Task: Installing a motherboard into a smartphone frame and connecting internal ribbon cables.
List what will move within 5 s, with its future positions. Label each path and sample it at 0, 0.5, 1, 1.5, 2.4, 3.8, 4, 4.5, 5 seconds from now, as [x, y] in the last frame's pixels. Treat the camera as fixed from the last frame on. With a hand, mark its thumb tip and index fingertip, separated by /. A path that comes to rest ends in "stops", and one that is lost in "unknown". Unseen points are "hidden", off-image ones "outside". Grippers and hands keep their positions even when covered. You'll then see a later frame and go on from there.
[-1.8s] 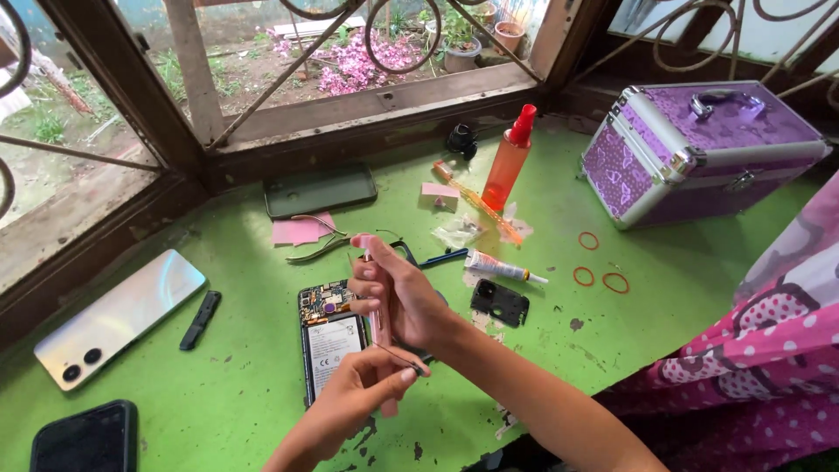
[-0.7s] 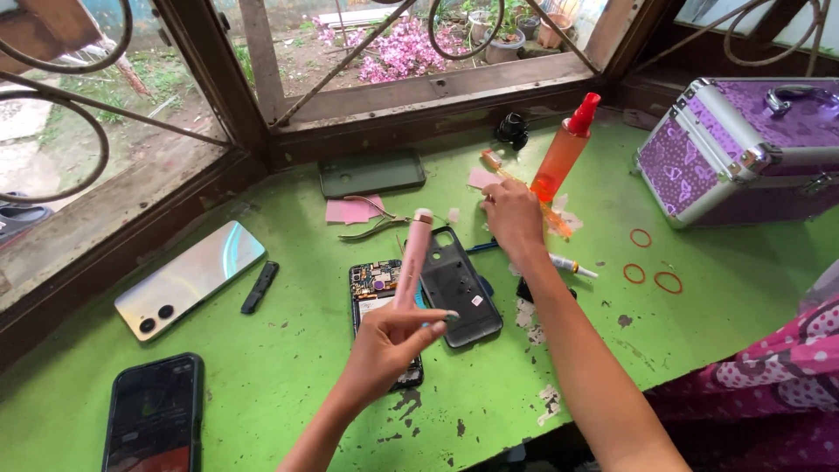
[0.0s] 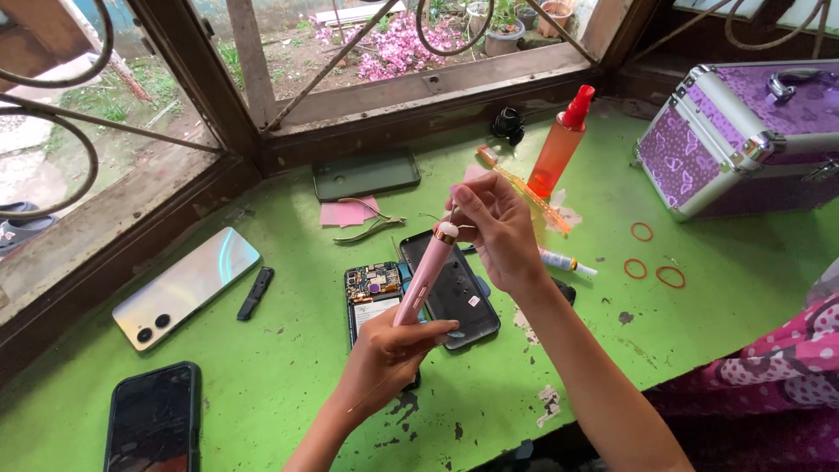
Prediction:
pink pen-shaped rotary tool: [422, 282] [423, 281] [414, 282] [409, 281] [409, 284] [438, 224] [436, 229] [422, 242] [394, 251]
small blue circuit board with thin antenna wire: [454, 329] [452, 329] [444, 325] [438, 320] [433, 320] [407, 292] [368, 265] [348, 257] [325, 256]
small pink grinding bit: [451, 206] [453, 208] [440, 208] [432, 215] [429, 221] [426, 136] [411, 150] [391, 163] [367, 164]
left hand: [439, 339]/[454, 327] [440, 341]/[455, 325] [433, 335]/[449, 324] [425, 333]/[440, 318] [424, 333]/[437, 318] [407, 304]/[412, 297] [369, 277]/[373, 267] [350, 272]/[354, 263] [331, 268]/[334, 256]
right hand: [460, 196]/[465, 196] [461, 197]/[465, 197] [448, 206]/[442, 206] [441, 215]/[438, 216] [435, 217]/[435, 225] [437, 207]/[419, 198] [428, 218]/[412, 208] [412, 232]/[397, 223] [411, 286]/[367, 251]

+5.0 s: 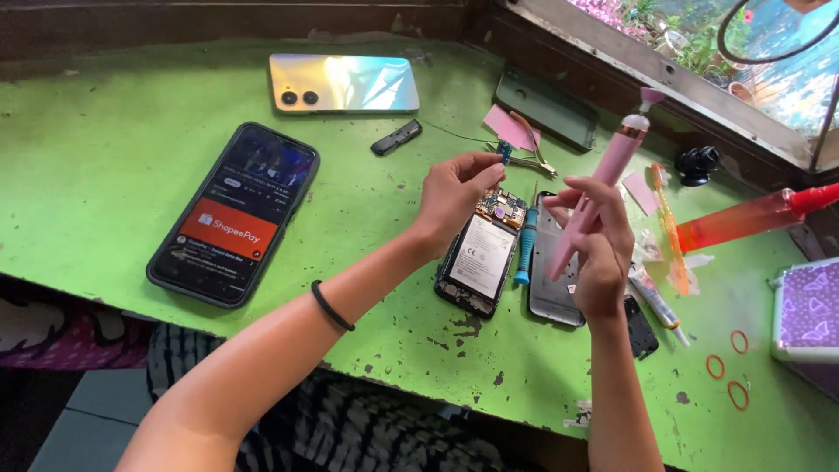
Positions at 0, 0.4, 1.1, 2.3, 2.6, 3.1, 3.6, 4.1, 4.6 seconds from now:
pink pen-shaped rotary tool: [594, 197] [587, 205] [664, 230] [623, 259] [625, 257] [627, 261] [623, 260] [633, 262] [624, 262]
small blue circuit board with thin antenna wire: [503, 153] [497, 151] [510, 162] [529, 189] [529, 190] [530, 193] [527, 196] [532, 191] [531, 188]
small pink grinding bit: [650, 97] [642, 101] [570, 178] [543, 189] [544, 189] [543, 191] [538, 194] stops
left hand: [504, 167]/[506, 159] [498, 166]/[493, 149] [505, 179]/[509, 165] [517, 200]/[529, 184] [519, 203]/[530, 188] [517, 206]/[530, 192] [521, 207]/[534, 195] [517, 210]/[534, 190] [516, 208]/[530, 183]
right hand: [576, 238]/[570, 178] [579, 261]/[581, 173] [621, 219]/[616, 190] [560, 210]/[595, 217] [565, 211]/[597, 218] [565, 214]/[597, 219] [558, 212]/[589, 218] [564, 211]/[597, 220] [557, 213]/[589, 220]

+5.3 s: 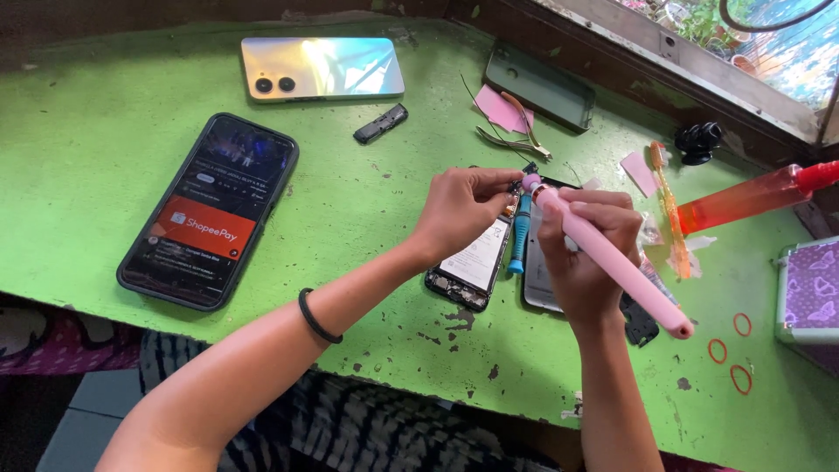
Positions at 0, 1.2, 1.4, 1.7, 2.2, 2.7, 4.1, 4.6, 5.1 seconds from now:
pink pen-shaped rotary tool: [604, 254] [633, 251] [621, 251] [626, 258] [619, 253] [620, 253] [666, 240] [664, 240] [712, 257]
small blue circuit board with thin antenna wire: [524, 176] [522, 172] [522, 173] [520, 170] [524, 170] [527, 169] [533, 186] [529, 193] [515, 171]
small pink grinding bit: [531, 182] [534, 188] [528, 186] [539, 177] [530, 179] [529, 184] [566, 178] [560, 180] [594, 167]
left hand: [508, 197]/[524, 168] [510, 196]/[519, 164] [510, 194]/[524, 168] [513, 195]/[522, 170] [515, 199]/[523, 169] [510, 198]/[523, 166] [517, 211]/[533, 181] [516, 207]/[534, 184] [506, 188]/[515, 186]
right hand: [542, 205]/[577, 206] [558, 200]/[592, 210] [547, 203]/[583, 208] [557, 203]/[594, 210] [549, 202]/[584, 206] [547, 202]/[583, 208] [600, 189]/[625, 200] [594, 192]/[618, 202] [655, 192]/[673, 208]

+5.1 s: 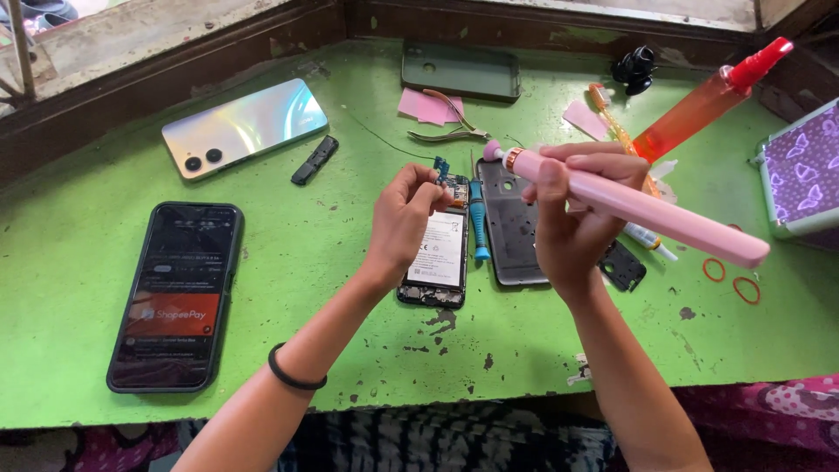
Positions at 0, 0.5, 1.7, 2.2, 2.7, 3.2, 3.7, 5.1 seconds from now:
pink pen-shaped rotary tool: [625, 203] [627, 203] [580, 214] [568, 219] [568, 214] [591, 209] [596, 207] [581, 199]
small blue circuit board with thin antenna wire: [440, 169] [452, 155] [445, 175] [447, 176] [448, 177] [441, 177] [459, 183] [458, 185]
small pink grinding bit: [492, 151] [496, 150] [462, 184] [462, 183] [466, 185] [475, 172] stops
left hand: [437, 188]/[446, 183] [439, 169]/[447, 157] [440, 180]/[436, 150] [444, 181]/[440, 153] [441, 179]/[441, 154] [431, 175]/[436, 161] [463, 199]/[454, 174] [455, 200]/[458, 173]
right hand: [552, 158]/[578, 165] [555, 156]/[579, 163] [495, 186]/[525, 186] [488, 189]/[516, 188] [490, 189]/[518, 187] [507, 176]/[537, 178] [506, 176]/[538, 178] [502, 171]/[530, 175]

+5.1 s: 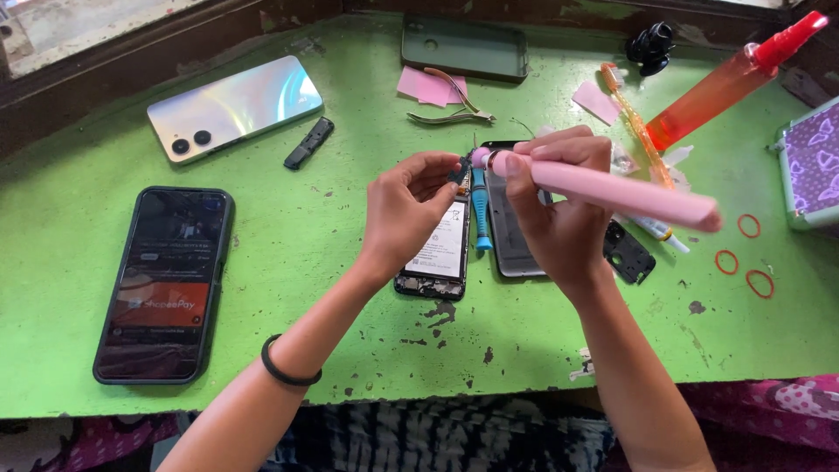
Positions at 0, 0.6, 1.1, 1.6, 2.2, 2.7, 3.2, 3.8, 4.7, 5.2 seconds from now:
pink pen-shaped rotary tool: [594, 187] [598, 185] [590, 192] [600, 185] [610, 184] [611, 180] [607, 187] [598, 190] [591, 194] [584, 196]
small pink grinding bit: [480, 157] [480, 155] [475, 157] [479, 161] [491, 148] [483, 157] [478, 157] [475, 169] [470, 169] [466, 173]
right hand: [508, 156]/[538, 160] [512, 153]/[542, 157] [502, 161]/[535, 161] [510, 156]/[542, 160] [518, 146]/[552, 151] [520, 150]/[552, 154] [514, 153]/[547, 157] [506, 161]/[536, 166] [495, 165]/[526, 165] [490, 172]/[521, 171]

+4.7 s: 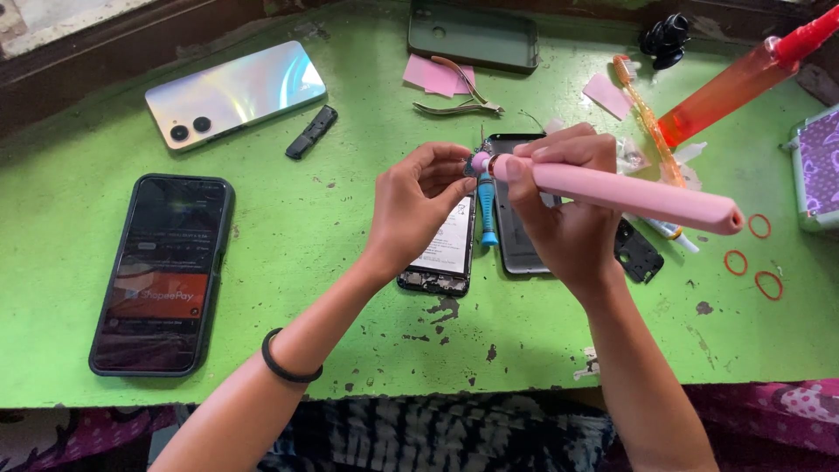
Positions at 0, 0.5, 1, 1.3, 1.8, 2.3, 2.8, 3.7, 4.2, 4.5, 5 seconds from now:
pink pen-shaped rotary tool: [607, 190] [599, 193] [588, 194] [587, 196] [617, 175] [625, 184] [626, 185] [509, 143] [530, 148] [598, 131] [597, 134]
small blue circuit board with thin antenna wire: [469, 168] [466, 169] [466, 170] [466, 170] [469, 166] [470, 165] [474, 165] [486, 170] [493, 173] [470, 137] [456, 131]
small pink grinding bit: [480, 161] [476, 166] [474, 169] [474, 169] [487, 160] [502, 145] [500, 142] [553, 41] [585, 20] [634, 37] [629, 41]
left hand: [476, 181]/[469, 151] [464, 183]/[464, 140] [466, 184]/[461, 134] [465, 185]/[458, 133] [461, 184]/[454, 131] [460, 181]/[451, 132] [460, 184]/[461, 141] [500, 182]/[502, 192] [488, 174]/[492, 180] [447, 154]/[470, 157] [435, 145]/[457, 151]
right hand: [507, 158]/[538, 159] [501, 165]/[533, 165] [494, 170]/[524, 164] [493, 171]/[524, 166] [518, 150]/[551, 153] [528, 142]/[561, 149] [531, 138]/[564, 148] [525, 126]/[538, 88] [552, 118]/[526, 104] [607, 112]/[604, 94] [610, 108]/[593, 100]

